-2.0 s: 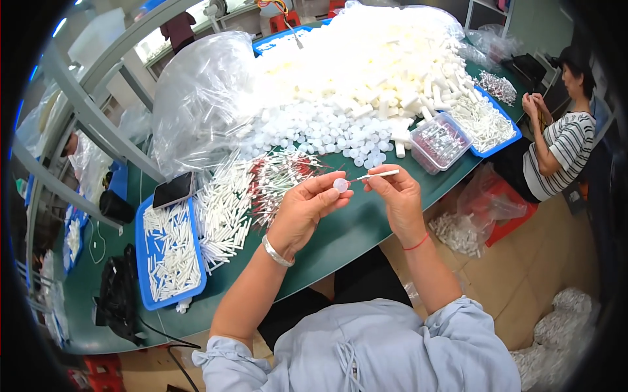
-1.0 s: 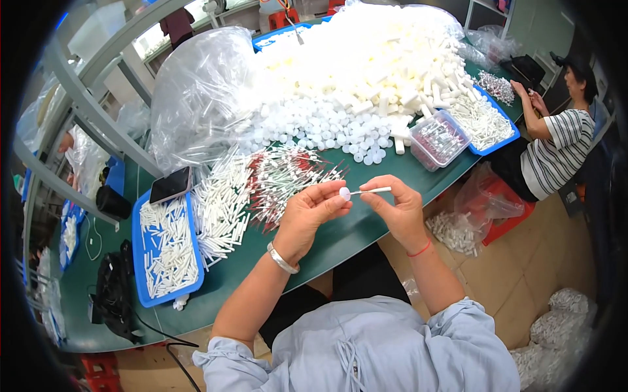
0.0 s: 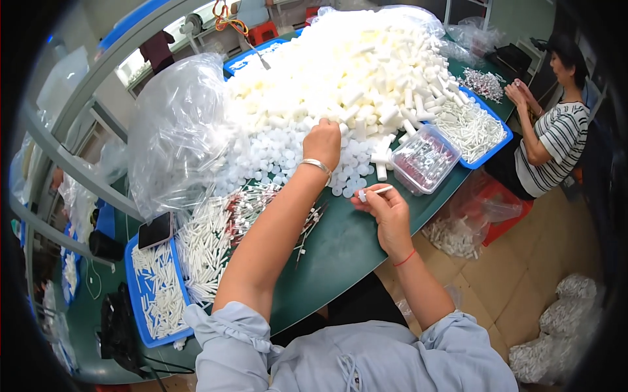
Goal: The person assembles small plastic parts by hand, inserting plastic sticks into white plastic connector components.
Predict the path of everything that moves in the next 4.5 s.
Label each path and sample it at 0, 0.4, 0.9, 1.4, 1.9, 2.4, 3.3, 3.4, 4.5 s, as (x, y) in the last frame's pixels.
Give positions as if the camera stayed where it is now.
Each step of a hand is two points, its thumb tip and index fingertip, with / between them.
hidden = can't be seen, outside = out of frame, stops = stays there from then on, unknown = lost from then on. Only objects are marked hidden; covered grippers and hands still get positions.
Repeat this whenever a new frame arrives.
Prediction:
thin white stick with wire leads: (382, 190) (375, 184) (326, 217) (309, 242) hidden hidden hidden hidden hidden
white cylindrical connector: hidden (337, 179) (314, 225) (300, 249) (291, 255) (297, 242) (302, 274) (299, 272) (351, 297)
left hand: (340, 138)/(335, 129) (335, 184)/(332, 176) (314, 236)/(318, 221) (296, 249)/(306, 240) (278, 236)/(277, 220) (216, 206)/(213, 199) (316, 273)/(305, 270) (312, 271)/(304, 271) (342, 291)/(351, 292)
right hand: (372, 191)/(367, 190) (367, 190)/(360, 187) (324, 225)/(324, 218) (319, 243)/(313, 238) (304, 263)/(292, 246) (304, 251)/(299, 235) (309, 283)/(290, 262) (308, 283)/(290, 259) (342, 298)/(322, 284)

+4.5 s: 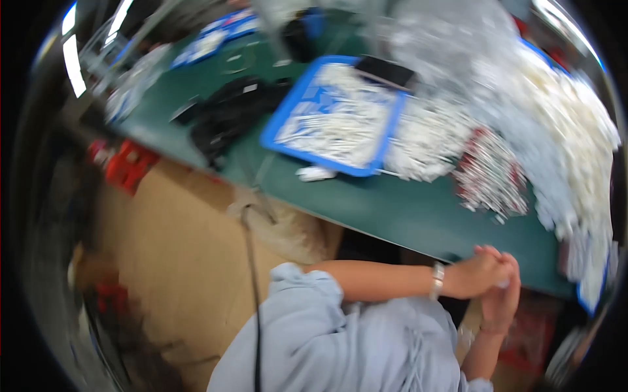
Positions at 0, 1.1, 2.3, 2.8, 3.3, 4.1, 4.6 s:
thin white stick: hidden hidden hidden (495, 191) (495, 201) (539, 210) (564, 227)
small metal pin with wire leads: hidden hidden hidden (509, 202) (508, 211) (539, 212) (555, 213)
left hand: (505, 273)/(493, 280) (481, 308)/(479, 308) (437, 125)/(434, 123) (494, 190)/(497, 185) (493, 204)/(495, 199) (534, 154)/(535, 147) (543, 183)/(544, 177)
right hand: (510, 278)/(498, 254) (449, 339)/(454, 335) (524, 185)/(525, 185) (512, 209)/(515, 202) (513, 220)/(514, 215) (538, 220)/(539, 218) (559, 222)/(560, 217)

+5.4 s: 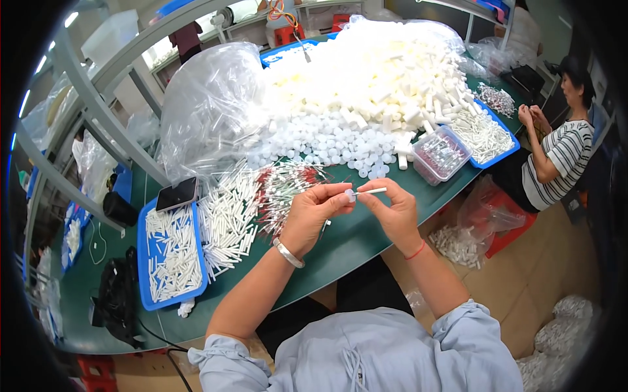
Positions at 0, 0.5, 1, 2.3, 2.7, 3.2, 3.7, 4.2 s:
thin white stick: (374, 191) (384, 171) (404, 161) (332, 216) hidden hidden hidden hidden
round translucent plastic cap: (349, 195) (367, 173) (387, 169) hidden hidden hidden hidden hidden
white cylindrical connector: hidden hidden hidden (321, 221) (320, 230) (323, 208) (322, 201) (316, 242)
left hand: (346, 196)/(349, 187) (363, 175)/(362, 164) (343, 120)/(346, 113) (318, 221)/(322, 216) (320, 224)/(320, 208) (256, 178)/(248, 173) (308, 216)/(309, 199) (330, 243)/(323, 239)
right hand: (363, 195)/(363, 190) (375, 172)/(370, 170) (394, 163)/(388, 164) (344, 216)/(335, 209) (325, 235)/(314, 219) (327, 212)/(325, 200) (330, 205)/(324, 190) (329, 247)/(318, 233)

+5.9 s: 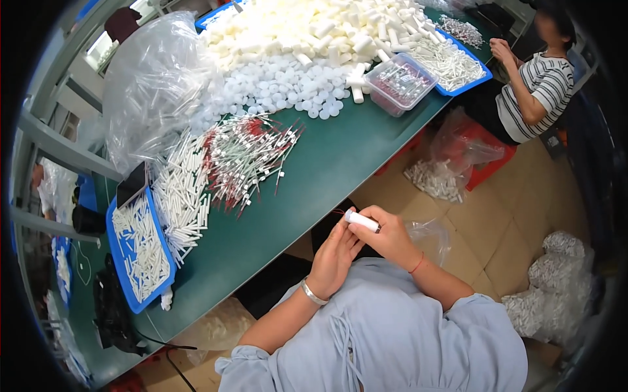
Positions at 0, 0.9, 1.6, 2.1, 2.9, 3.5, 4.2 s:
white cylindrical connector: (362, 221) (349, 219) (341, 213) (341, 211) (347, 216) (348, 221) hidden
left hand: (337, 224)/(354, 210) (329, 219)/(346, 206) (335, 216)/(348, 206) (335, 217)/(347, 204) (328, 217)/(346, 212) (336, 212)/(350, 211) (359, 240)/(365, 231)
right hand: (354, 227)/(358, 219) (337, 218)/(344, 218) (346, 206)/(349, 224) (343, 208)/(347, 223) (339, 215)/(349, 210) (347, 235)/(350, 204) (403, 255)/(409, 235)

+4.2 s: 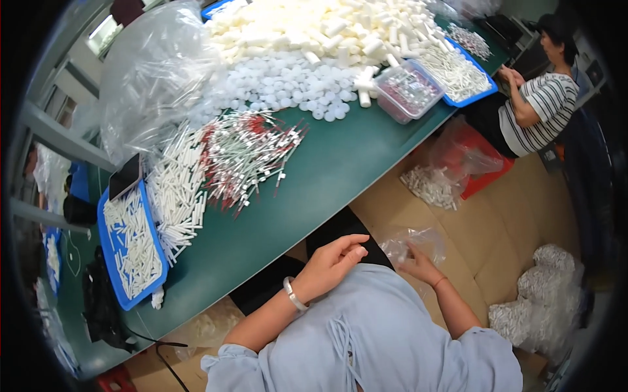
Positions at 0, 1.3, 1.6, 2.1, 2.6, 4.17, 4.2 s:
thin white stick: hidden hidden hidden (243, 164) (293, 179) (340, 137) (337, 138)
small metal pin with wire leads: hidden hidden (261, 123) (256, 159) hidden (314, 145) (313, 147)
left hand: (357, 248)/(362, 239) (192, 152)/(193, 154) (193, 148)/(194, 143) (240, 170)/(243, 163) (285, 185)/(284, 179) (298, 156)/(295, 142) (296, 158)/(294, 142)
right hand: (397, 262)/(403, 243) (284, 109)/(285, 102) (271, 126)/(270, 122) (266, 163)/(264, 156) (293, 184)/(280, 161) (332, 139)/(330, 135) (330, 141)/(328, 136)

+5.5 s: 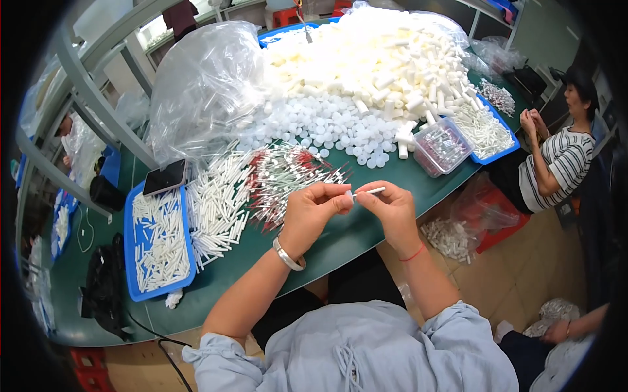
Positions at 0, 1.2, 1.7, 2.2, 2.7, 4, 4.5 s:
thin white stick: (372, 191) (396, 150) (360, 174) (343, 190) hidden hidden hidden
round translucent plastic cap: (348, 195) (382, 159) hidden hidden hidden hidden hidden
white cylindrical connector: hidden (343, 120) (338, 181) (330, 196) (329, 204) (338, 215) (338, 219)
left hand: (347, 198)/(349, 189) (337, 120)/(338, 123) (336, 184)/(340, 177) (322, 196)/(327, 189) (319, 194)/(315, 181) (323, 222)/(324, 210) (321, 220)/(321, 217)
right hand: (360, 195)/(360, 192) (387, 152)/(377, 151) (351, 182)/(351, 175) (351, 195)/(344, 187) (337, 212)/(325, 193) (347, 223)/(340, 209) (344, 228)/(340, 213)

